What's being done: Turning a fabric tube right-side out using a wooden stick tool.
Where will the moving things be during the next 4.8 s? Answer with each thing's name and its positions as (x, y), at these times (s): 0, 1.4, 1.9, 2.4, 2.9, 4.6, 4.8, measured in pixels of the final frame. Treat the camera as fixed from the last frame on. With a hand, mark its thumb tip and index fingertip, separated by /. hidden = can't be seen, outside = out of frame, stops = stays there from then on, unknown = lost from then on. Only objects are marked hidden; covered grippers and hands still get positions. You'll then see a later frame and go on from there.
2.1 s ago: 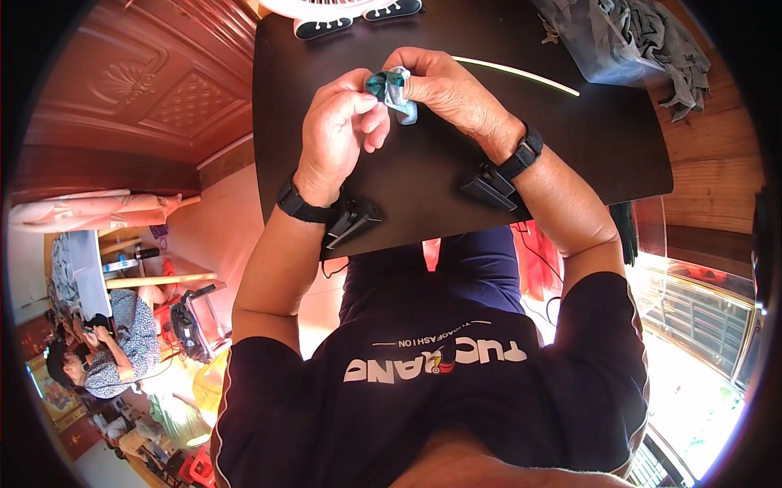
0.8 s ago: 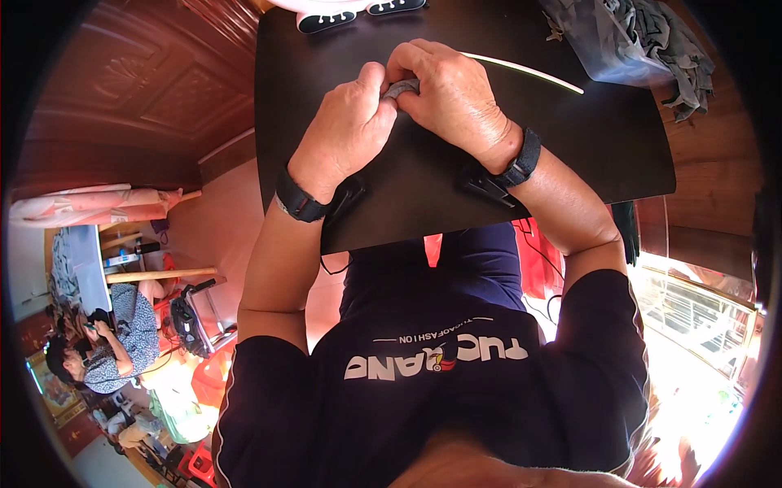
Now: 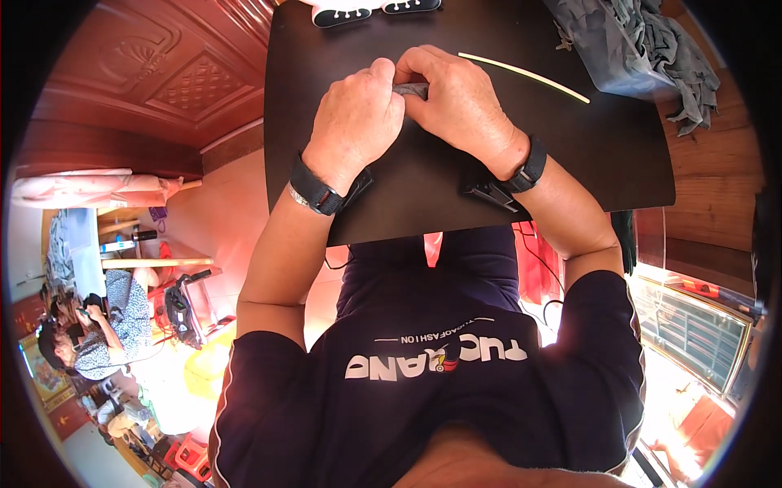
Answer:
teal and light blue fabric tube: (412, 90) (413, 95) (414, 108) (414, 102) (409, 92) (379, 138) (365, 169)
left hand: (386, 91)/(379, 84) (380, 82)/(378, 88) (396, 108)/(396, 113) (394, 100)/(403, 100) (384, 92)/(388, 102) (373, 152)/(355, 132) (355, 186)/(338, 158)
right hand: (412, 92)/(406, 79) (406, 81)/(404, 78) (413, 99)/(401, 90) (409, 92)/(403, 82) (406, 82)/(402, 79) (384, 134)/(389, 125) (368, 172)/(379, 159)

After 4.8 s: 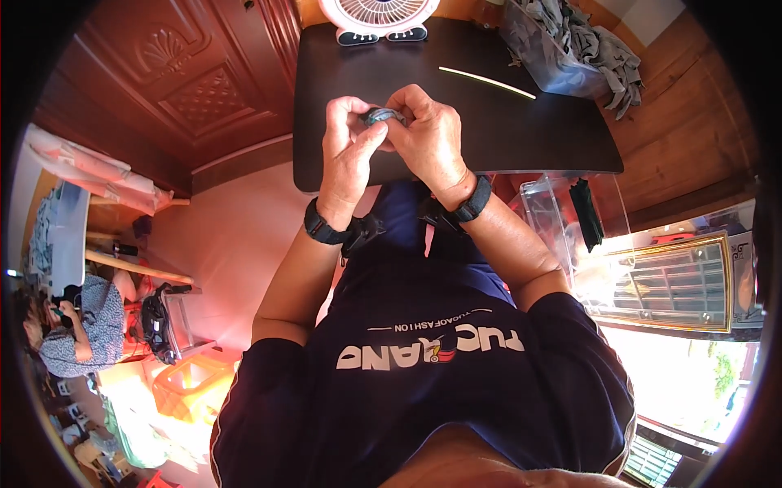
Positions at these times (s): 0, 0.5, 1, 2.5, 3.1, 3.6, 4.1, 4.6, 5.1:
teal and light blue fabric tube: (384, 116) (371, 146) (379, 79) (391, 90) (391, 82) (374, 96) (382, 95) (399, 81) (392, 84)
left hand: (379, 122)/(367, 106) (360, 151)/(365, 148) (368, 81)/(371, 78) (378, 78)/(384, 74) (369, 75)/(371, 67) (340, 70)/(341, 69) (367, 69)/(372, 63) (386, 87)/(391, 89) (391, 89)/(392, 95)
right hand: (384, 121)/(393, 112) (372, 150)/(375, 138) (383, 86)/(391, 82) (391, 86)/(394, 79) (400, 79)/(411, 72) (380, 93)/(388, 85) (378, 89)/(383, 85) (408, 59)/(414, 58) (418, 56)/(424, 53)

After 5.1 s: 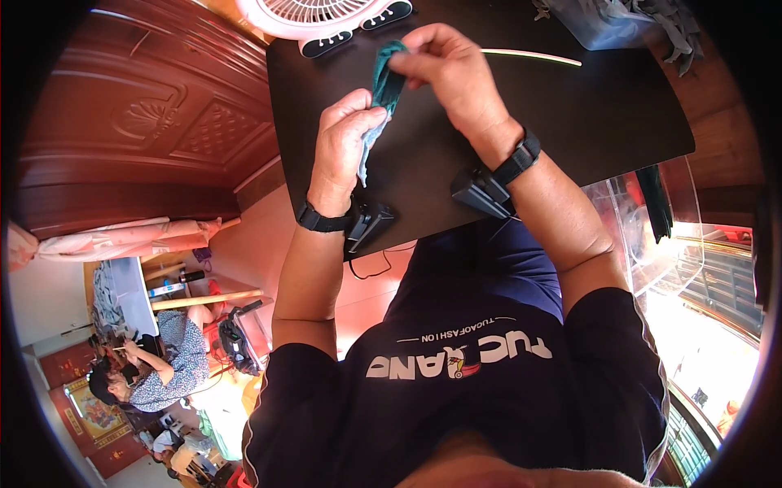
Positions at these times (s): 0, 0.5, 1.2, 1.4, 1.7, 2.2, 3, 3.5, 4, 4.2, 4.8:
teal and light blue fabric tube: (381, 104) (388, 111) (357, 88) (364, 90) (352, 104) (350, 105) (364, 93) (332, 113) (320, 116) (318, 120) (328, 97)
left hand: (382, 112)/(387, 117) (383, 120)/(379, 129) (278, 96)/(322, 79) (304, 99)/(334, 64) (337, 93)/(349, 91) (325, 90)/(341, 98) (351, 92)/(366, 88) (303, 87)/(340, 76) (288, 93)/(328, 82) (278, 97)/(317, 83) (297, 92)/(331, 71)
right hand: (403, 54)/(410, 46) (390, 68)/(392, 64) (376, 102)/(384, 85) (376, 103)/(388, 87) (373, 117)/(381, 98) (370, 119)/(369, 101) (369, 105)/(378, 102) (364, 114)/(361, 105) (353, 154)/(338, 126) (355, 158)/(343, 130) (346, 157)/(339, 103)

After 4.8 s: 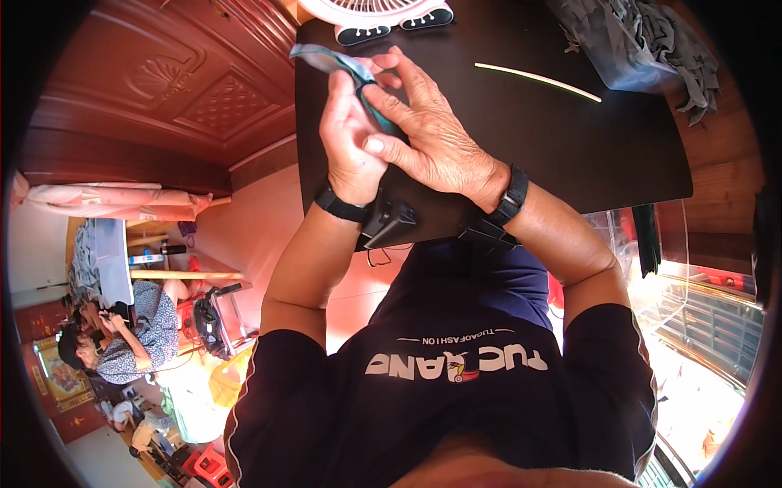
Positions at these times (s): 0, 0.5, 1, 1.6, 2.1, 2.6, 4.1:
teal and light blue fabric tube: (363, 85) (406, 58) (401, 70) (391, 83) (420, 92) (425, 84) (419, 142)
left hand: (333, 74)/(371, 60) (414, 97)/(419, 104) (370, 74)/(401, 86) (385, 97)/(406, 112) (413, 103)/(419, 114) (385, 92)/(399, 88) (403, 128)/(402, 133)
right hand: (371, 147)/(370, 94) (395, 114)/(404, 81) (412, 78)/(399, 105) (403, 106)/(380, 107) (396, 101)/(379, 79) (406, 88)/(391, 67) (428, 164)/(414, 137)

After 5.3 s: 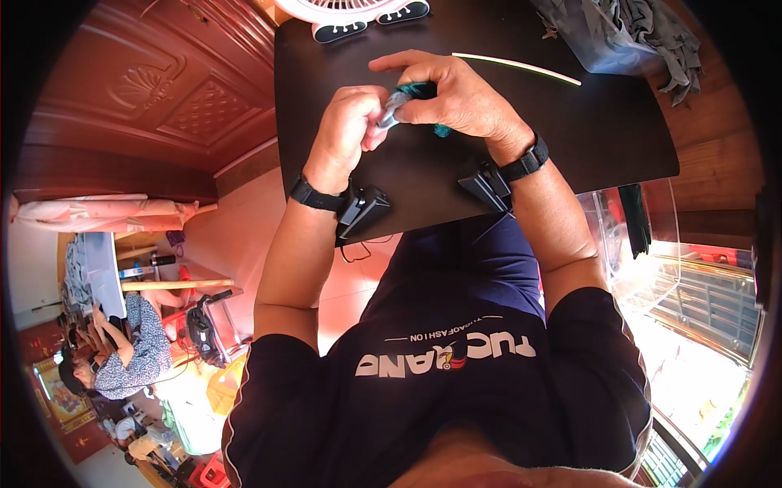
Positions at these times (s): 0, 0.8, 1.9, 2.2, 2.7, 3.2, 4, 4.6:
teal and light blue fabric tube: (402, 100) (398, 109) (397, 81) (397, 71) (393, 87) stops
left hand: (373, 110)/(375, 123) (363, 92)/(376, 87) (367, 79)/(374, 76) (369, 80)/(376, 77) (365, 86)/(378, 73) (372, 90)/(378, 73) (378, 87)/(382, 85) (358, 77)/(380, 61)
right hand: (404, 118)/(397, 108) (381, 123)/(361, 102) (388, 84)/(390, 77) (398, 75)/(399, 62) (392, 88)/(393, 76) (393, 83)/(403, 74) (396, 89)/(399, 78) (383, 82)/(383, 74)

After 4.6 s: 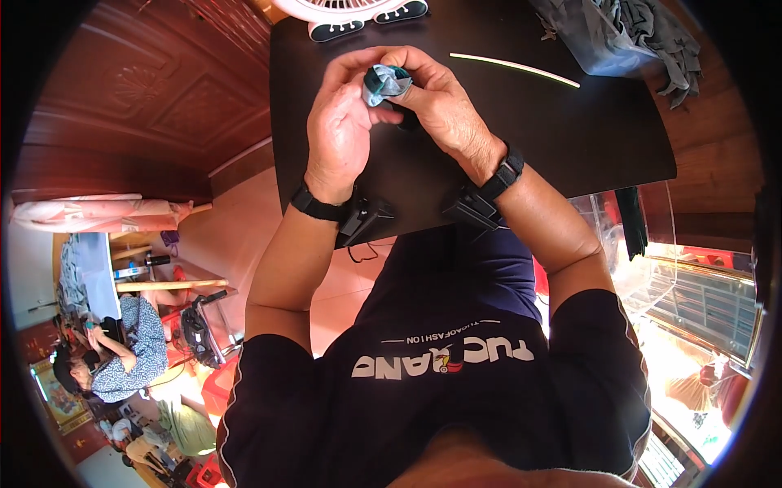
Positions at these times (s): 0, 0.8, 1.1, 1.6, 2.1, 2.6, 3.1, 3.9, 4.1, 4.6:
teal and light blue fabric tube: (387, 84) (376, 93) (386, 75) (374, 92) (391, 79) (391, 92) (377, 97) (372, 103) (372, 101) (377, 81)
left hand: (352, 78)/(374, 61) (354, 85)/(365, 77) (372, 89)/(382, 78) (362, 83)/(358, 85) (364, 82)/(371, 77) (382, 89)/(375, 76) (374, 100)/(359, 89) (367, 92)/(355, 84) (366, 91)/(356, 83) (373, 91)/(368, 87)
right hand: (377, 83)/(377, 75) (371, 92)/(374, 88) (384, 74)/(382, 71) (375, 93)/(369, 78) (391, 76)/(395, 63) (397, 82)/(398, 71) (394, 97)/(394, 83) (375, 104)/(382, 91) (375, 108)/(385, 96) (391, 87)/(401, 78)

